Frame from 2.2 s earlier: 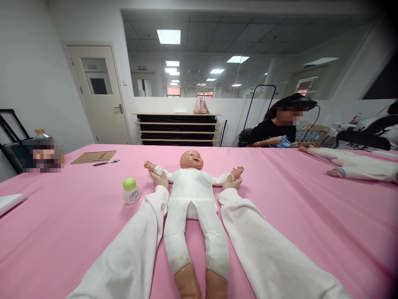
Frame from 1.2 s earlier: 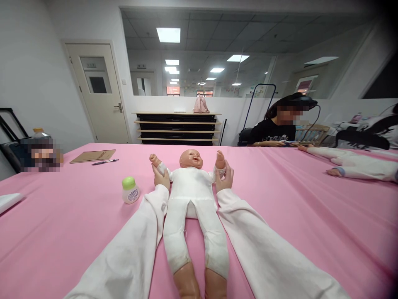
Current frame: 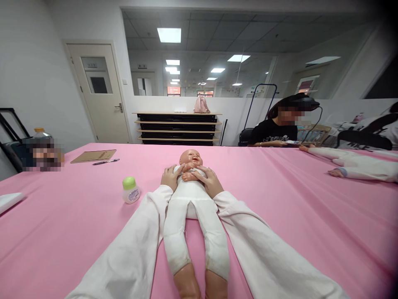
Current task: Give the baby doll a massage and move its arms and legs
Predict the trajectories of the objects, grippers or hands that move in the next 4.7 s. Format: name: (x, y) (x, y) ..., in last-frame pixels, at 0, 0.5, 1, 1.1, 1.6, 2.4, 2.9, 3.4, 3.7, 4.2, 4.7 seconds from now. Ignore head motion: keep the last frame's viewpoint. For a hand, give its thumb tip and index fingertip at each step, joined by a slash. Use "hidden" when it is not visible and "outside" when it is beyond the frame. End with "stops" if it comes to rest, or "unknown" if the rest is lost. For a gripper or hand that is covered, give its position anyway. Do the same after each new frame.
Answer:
left hand: (176, 176)/(183, 165) (175, 177)/(182, 165) (166, 172)/(157, 162) (162, 172)/(159, 163) (167, 169)/(152, 161) (178, 175)/(184, 165) (165, 171)/(151, 165) (166, 169)/(151, 163) (176, 172)/(171, 158) (175, 174)/(179, 162) (162, 170)/(149, 165)
right hand: (199, 179)/(191, 174) (200, 178)/(192, 173) (218, 169)/(220, 160) unknown

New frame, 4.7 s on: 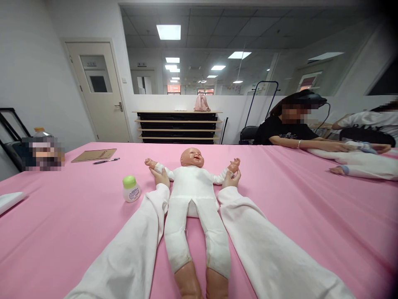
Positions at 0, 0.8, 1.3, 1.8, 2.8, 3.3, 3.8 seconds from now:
left hand: (162, 169)/(150, 163) (176, 175)/(183, 163) (167, 169)/(156, 161) (168, 169)/(153, 163) unknown
right hand: (227, 168)/(231, 158) (202, 175)/(195, 168) (221, 169)/(224, 159) (224, 169)/(232, 160) (217, 167)/(220, 159) (215, 154)/(217, 149) (216, 167)/(221, 158)

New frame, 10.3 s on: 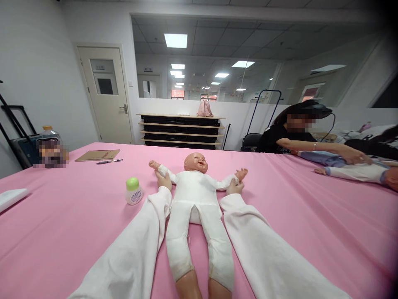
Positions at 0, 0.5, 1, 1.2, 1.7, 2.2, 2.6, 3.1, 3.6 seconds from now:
right hand: (233, 177)/(239, 172) (238, 177)/(243, 178) (214, 179)/(214, 167) (208, 182)/(200, 174) (220, 175)/(224, 168) (230, 175)/(239, 171) (205, 180)/(199, 173) (219, 176)/(224, 169) (226, 175)/(233, 169)

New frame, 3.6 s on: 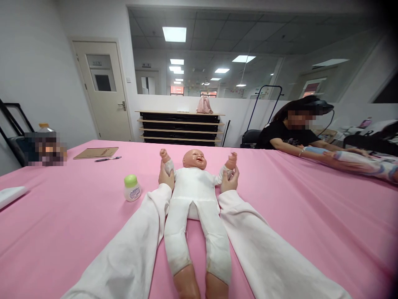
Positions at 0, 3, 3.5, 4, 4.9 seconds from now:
right hand: (225, 171)/(233, 165) outside/(204, 272) unknown

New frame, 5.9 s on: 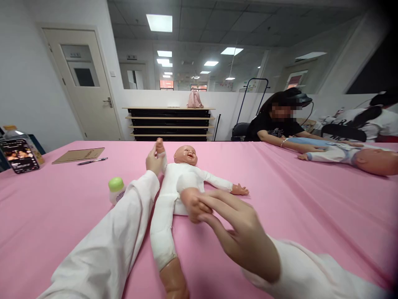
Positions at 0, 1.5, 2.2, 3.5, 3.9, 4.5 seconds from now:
left hand: (163, 153)/(157, 143) (166, 157)/(162, 148) (162, 163)/(157, 153) (176, 169)/(179, 159) unknown
right hand: (206, 211)/(193, 204) (230, 216)/(220, 206) (202, 245)/(189, 234) (172, 220)/(162, 218) unknown

